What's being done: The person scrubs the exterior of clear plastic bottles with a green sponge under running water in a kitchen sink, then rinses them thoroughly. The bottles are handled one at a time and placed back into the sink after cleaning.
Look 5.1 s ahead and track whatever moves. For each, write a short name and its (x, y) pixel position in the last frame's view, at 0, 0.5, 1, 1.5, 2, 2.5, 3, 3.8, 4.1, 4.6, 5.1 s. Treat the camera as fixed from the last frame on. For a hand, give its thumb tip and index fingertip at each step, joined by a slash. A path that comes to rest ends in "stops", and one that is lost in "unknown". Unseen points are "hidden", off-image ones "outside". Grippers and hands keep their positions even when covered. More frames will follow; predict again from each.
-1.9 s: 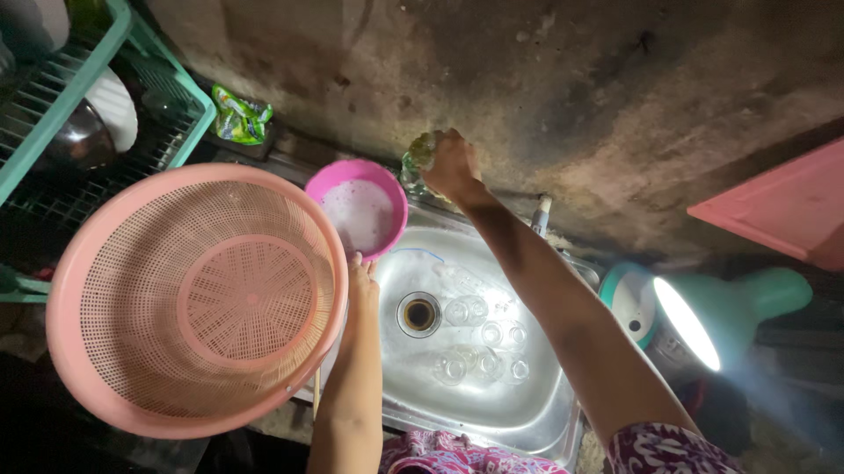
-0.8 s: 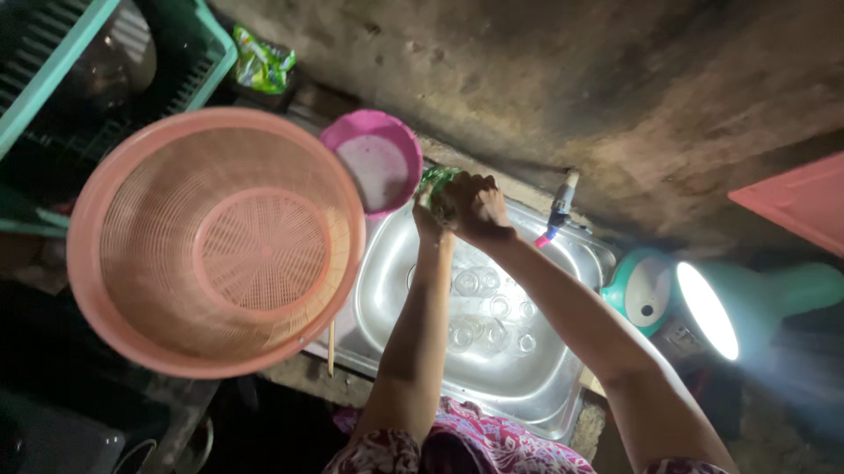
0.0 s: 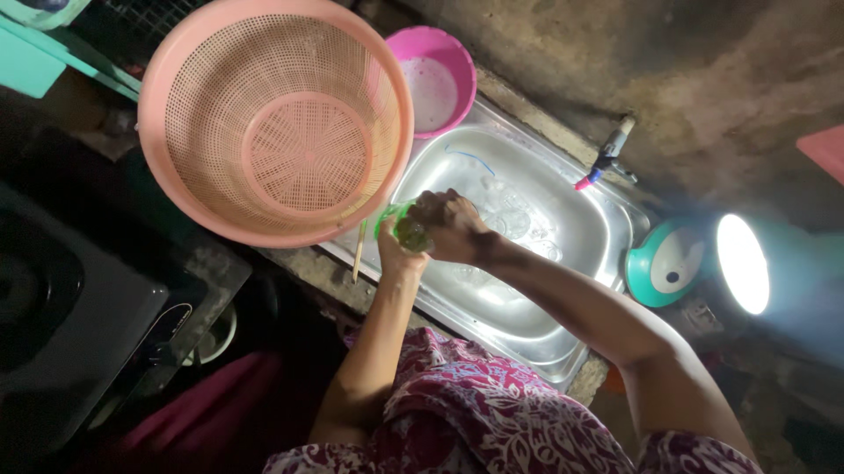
green sponge: (413, 232) (374, 255) (295, 293) (282, 296) (287, 302) (351, 289) (416, 303) outside outside outside (398, 21)
green plastic soap bottle: (394, 221) (370, 251) (293, 290) (285, 294) (284, 300) (323, 312) (378, 306) outside outside outside outside
left hand: (397, 211)/(404, 207) (362, 234)/(372, 226) (289, 265)/(296, 251) (278, 285)/(286, 274) (314, 283)/(283, 275) (307, 297)/(298, 292) (404, 316)/(376, 285) outside outside outside (380, 4)/outside
right hand: (419, 236)/(419, 223) (386, 255)/(376, 240) (321, 293)/(285, 275) (305, 292)/(285, 280) (311, 304)/(278, 284) (341, 305)/(341, 282) (404, 303)/(389, 285) (444, 7)/outside outside (391, 7)/outside (382, 23)/(381, 12)

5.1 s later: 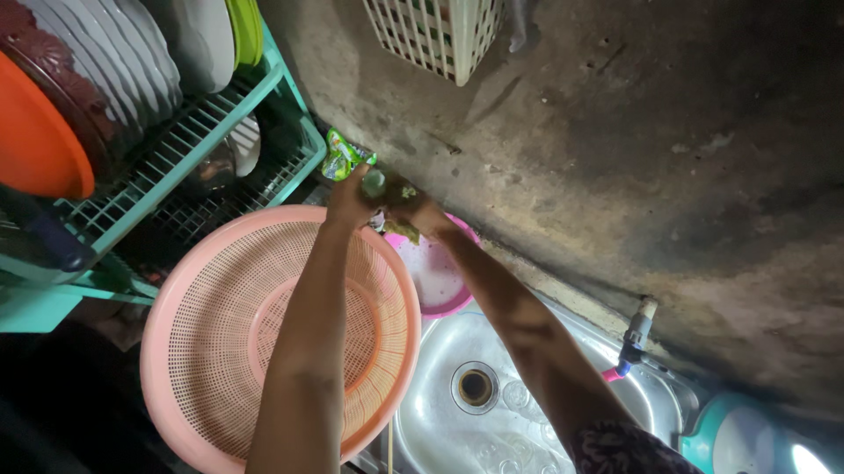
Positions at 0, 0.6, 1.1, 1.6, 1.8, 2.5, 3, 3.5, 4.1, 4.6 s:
green sponge: (401, 209) (406, 209) (461, 254) (556, 430) (571, 462) (546, 409) (561, 393) (571, 378) (569, 358) (585, 359)
green plastic soap bottle: (373, 187) (376, 198) (500, 273) stops
clear plastic bottle: hidden hidden hidden (484, 416) (489, 415) (494, 369) (520, 385) (534, 413) (540, 433) (547, 433)
left hand: (386, 201)/(371, 165) (363, 194)/(360, 173) (427, 198)/(420, 182) (466, 427)/(477, 403) (477, 420)/(484, 403) (484, 334)/(468, 324) (527, 358)/(503, 351) (522, 362)/(534, 364) (540, 397)/(561, 403) (559, 431)/(558, 404)
right hand: (387, 212)/(386, 201) (396, 216)/(391, 195) (451, 239)/(444, 230) (574, 408)/(550, 402) (586, 443)/(558, 435) (553, 398)/(540, 386) (551, 399)/(559, 388) (562, 381)/(569, 366) (557, 371)/(558, 347) (563, 374)/(574, 345)

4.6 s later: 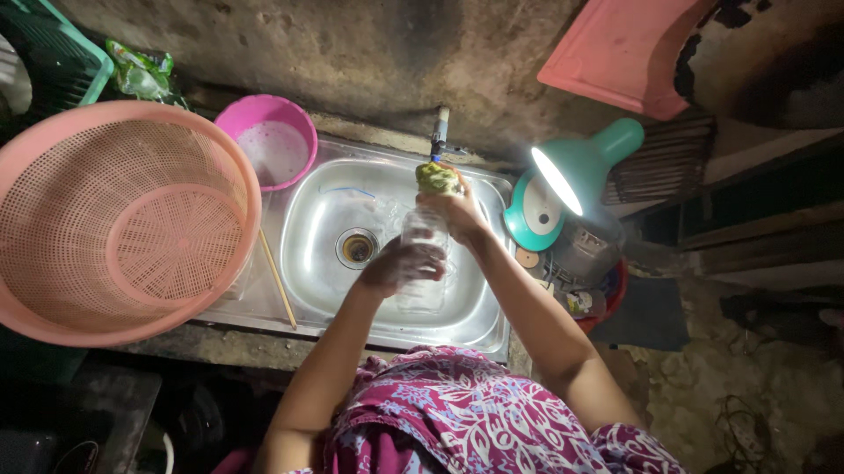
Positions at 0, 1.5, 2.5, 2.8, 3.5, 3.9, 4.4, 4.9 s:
green sponge: (438, 179) (437, 216) (423, 202) (399, 248) (446, 175) (451, 217) (480, 246) (470, 221)
clear plastic bottle: (423, 259) (410, 239) (406, 224) (400, 220) (402, 203) (379, 213) (387, 224) (384, 229)
left hand: (428, 252)/(432, 232) (386, 181)/(402, 184) (397, 190)/(389, 192) (376, 187)/(397, 186) (420, 213)/(391, 176) (389, 224)/(363, 188) (396, 231)/(380, 199) (399, 240)/(379, 209)
right hand: (420, 200)/(426, 170) (411, 231)/(425, 199) (413, 212)/(414, 194) (393, 257)/(389, 237) (452, 152)/(438, 156) (450, 196)/(443, 199) (474, 232)/(471, 235) (463, 216)/(465, 211)

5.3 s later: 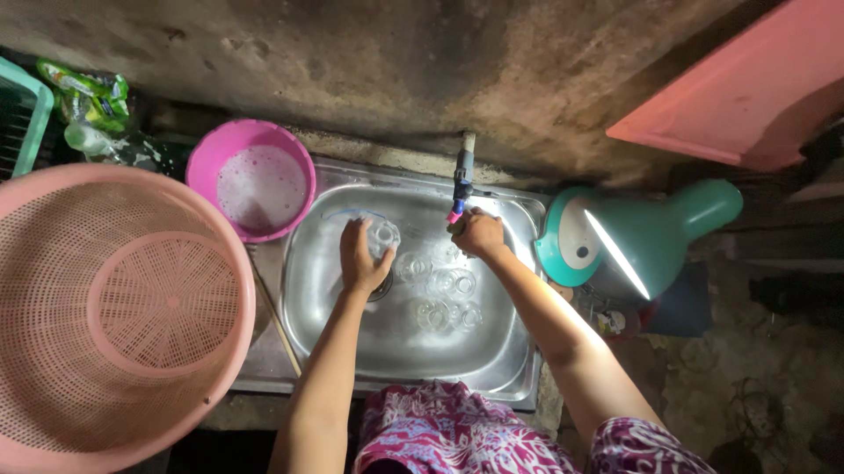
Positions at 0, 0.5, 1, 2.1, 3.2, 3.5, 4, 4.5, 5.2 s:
green sponge: (458, 226) (462, 237) (459, 256) (468, 288) (425, 250) (442, 201) (460, 193) (466, 218) (444, 193)
clear plastic bottle: (382, 241) (414, 269) stops
clear plastic bottle: (417, 234) (417, 233) (415, 238) (409, 243) (420, 263) (443, 300) (441, 301) (436, 277) (423, 290)
left hand: (391, 247)/(370, 223) (394, 216)/(390, 210) (395, 213)/(394, 215) (406, 208)/(364, 194) (415, 257)/(413, 227) (420, 275)/(451, 254) (438, 311)/(465, 272) (443, 298)/(439, 236) (394, 262)/(442, 259)
right hand: (456, 235)/(457, 223) (458, 250)/(462, 226) (450, 257)/(457, 242) (462, 278)/(453, 258) (407, 276)/(418, 250) (427, 226)/(442, 184) (450, 223)/(462, 188) (453, 236)/(460, 213) (429, 221)/(457, 183)

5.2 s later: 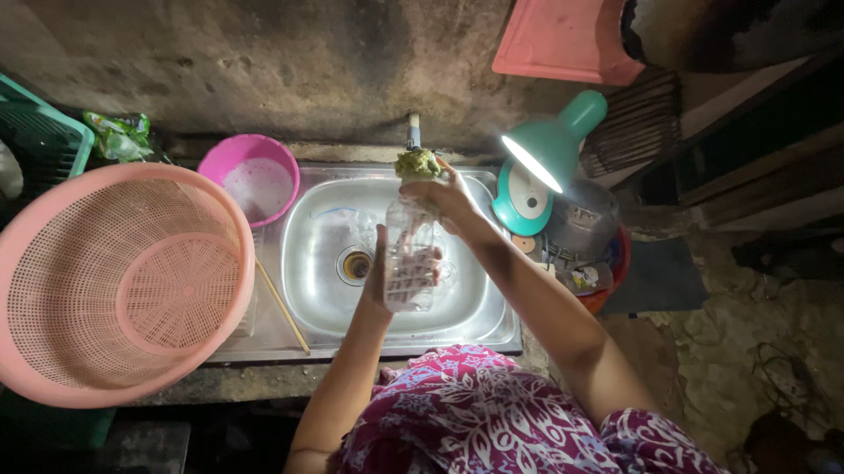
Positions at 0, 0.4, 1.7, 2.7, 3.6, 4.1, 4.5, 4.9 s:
green sponge: (418, 166) (438, 165) (424, 196) (433, 315) (446, 286) (413, 194) (403, 253) (415, 178)
clear plastic bottle: (410, 255) (421, 236) (376, 250) (373, 277) (381, 279) (356, 261) stops
clear plastic bottle: hidden hidden hidden (415, 291) (425, 291) (418, 253) (411, 225) (432, 256)
left hand: (379, 228)/(424, 226) (418, 217)/(413, 202) (389, 273)/(372, 245) (398, 297)/(366, 296) (391, 267)/(367, 263) (408, 224)/(401, 206) (388, 213)/(401, 204) (445, 246)/(418, 211)
right hand: (407, 190)/(429, 158) (428, 168)/(445, 159) (429, 170)/(418, 177) (430, 322)/(431, 302) (436, 284)/(435, 284) (414, 205)/(410, 175) (397, 270)/(380, 265) (403, 196)/(413, 168)

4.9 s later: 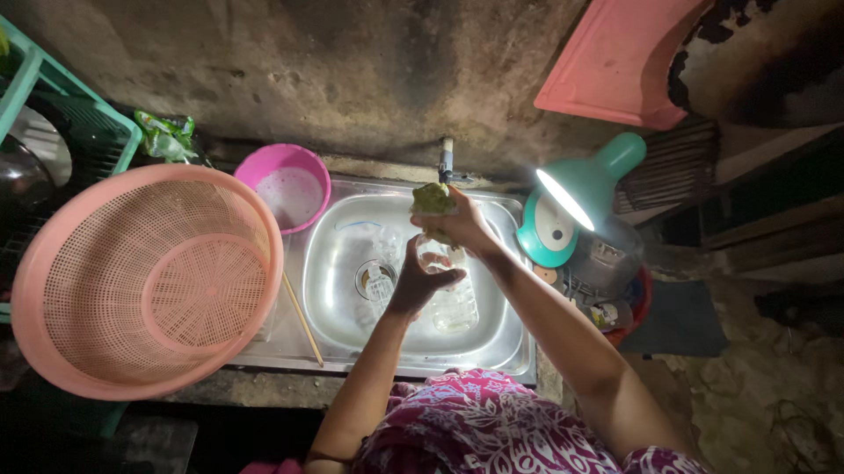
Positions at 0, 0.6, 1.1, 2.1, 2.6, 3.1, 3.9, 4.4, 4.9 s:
green sponge: (433, 204) (448, 191) (407, 288) (443, 203) (409, 296) (449, 208) (450, 205) (444, 268) (446, 324)
clear plastic bottle: (446, 280) (436, 280) (417, 240) (441, 275) (420, 246) (433, 255) (429, 261) (405, 277) (413, 313)
left hand: (460, 272)/(433, 236) (460, 274)/(424, 225) (397, 226)/(407, 220) (432, 241)/(438, 234) (405, 230)/(441, 242) (444, 274)/(418, 226) (429, 247)/(408, 223) (418, 273)/(385, 262) (431, 323)/(385, 314)
right hand: (421, 221)/(430, 194) (434, 203)/(436, 185) (404, 311)/(392, 301) (435, 208)/(447, 188) (418, 309)/(407, 297) (433, 226)/(453, 197) (445, 209)/(433, 205) (439, 287)/(443, 268) (460, 332)/(454, 319)

